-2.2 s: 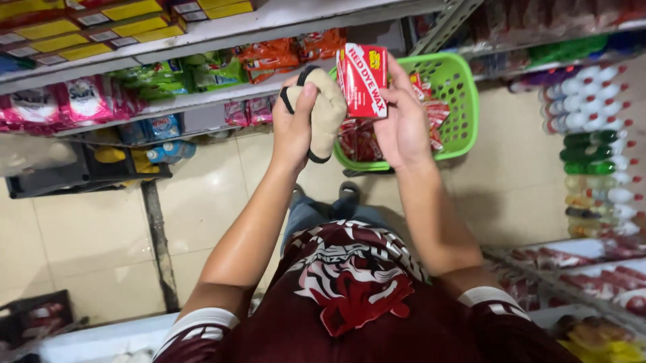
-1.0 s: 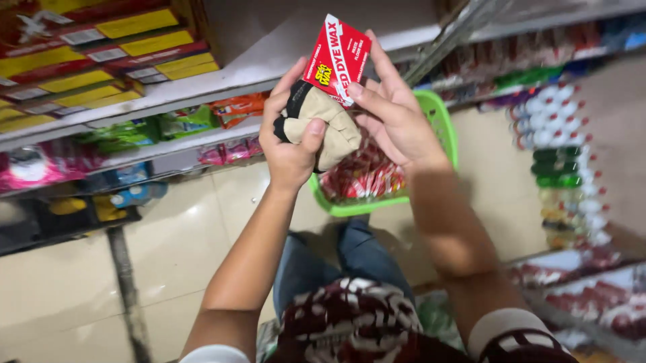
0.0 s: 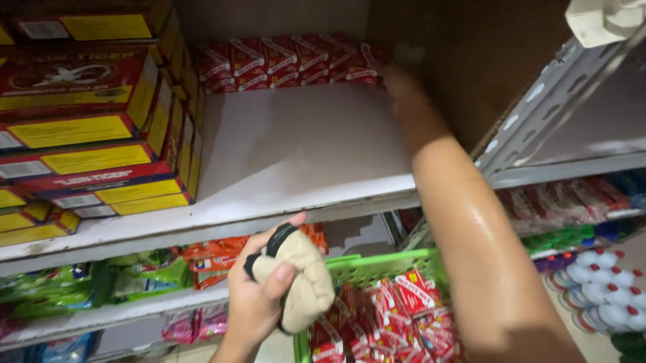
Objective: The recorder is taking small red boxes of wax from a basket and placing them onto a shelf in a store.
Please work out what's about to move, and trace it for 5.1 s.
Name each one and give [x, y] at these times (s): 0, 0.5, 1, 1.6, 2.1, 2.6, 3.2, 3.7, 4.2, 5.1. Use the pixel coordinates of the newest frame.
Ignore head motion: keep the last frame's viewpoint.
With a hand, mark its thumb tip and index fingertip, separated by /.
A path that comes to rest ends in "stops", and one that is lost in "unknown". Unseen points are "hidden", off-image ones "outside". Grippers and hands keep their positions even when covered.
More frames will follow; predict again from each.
beige cloth with black trim: [298, 277] [289, 272] [286, 269] [290, 238] outside outside outside outside outside outside
small red wax box: [369, 65] [368, 62] [364, 52] [361, 65] hidden hidden hidden hidden hidden hidden
left hand: [295, 267]/[293, 228] [282, 273]/[285, 244] [281, 268]/[283, 242] [288, 225]/[274, 203] outside/[274, 354] outside outside outside outside outside
right hand: [377, 65]/[372, 70] [378, 58]/[377, 60] [369, 64]/[375, 47] [349, 72]/[346, 56] [364, 358]/[358, 350] outside outside outside outside outside

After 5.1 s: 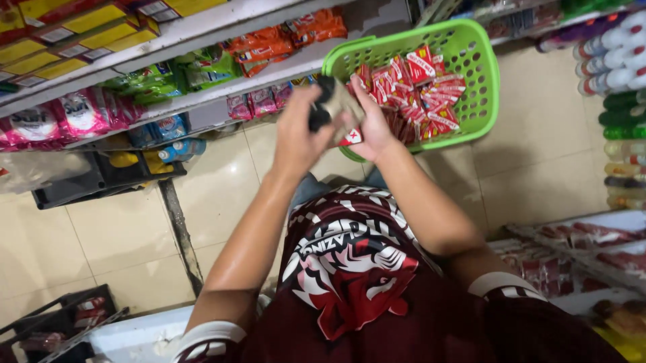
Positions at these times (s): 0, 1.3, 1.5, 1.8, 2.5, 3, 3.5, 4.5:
beige cloth with black trim: [336, 106] [350, 131] [333, 113] [315, 82] [282, 98] [356, 114] [362, 122] [358, 115]
small red wax box: [351, 127] [365, 103] [360, 134] [346, 135] [360, 127] [376, 139] [375, 137] [370, 139]
left hand: [342, 115]/[320, 89] [363, 137]/[329, 106] [347, 116]/[316, 94] [317, 71]/[290, 57] [276, 88]/[254, 71] [367, 129]/[348, 98] [364, 125]/[361, 114] [359, 123]/[354, 102]
right hand: [354, 83]/[327, 95] [376, 69]/[351, 85] [366, 82]/[334, 94] [342, 105]/[323, 116] [393, 81]/[338, 101] [392, 74]/[346, 98] [386, 74]/[363, 97] [381, 75]/[346, 92]

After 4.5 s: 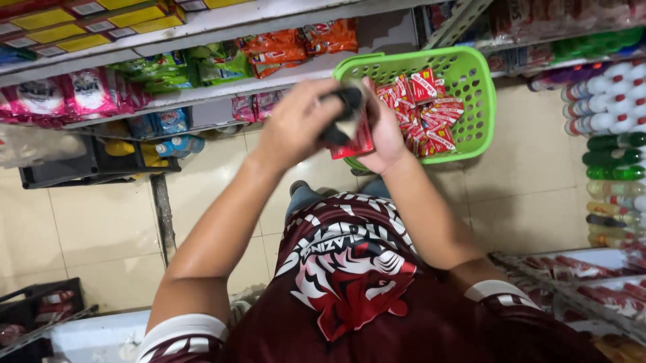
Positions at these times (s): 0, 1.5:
beige cloth with black trim: [345, 111] [353, 64]
left hand: [346, 119]/[342, 98] [369, 87]/[346, 53]
right hand: [371, 78]/[337, 91] [374, 89]/[365, 75]

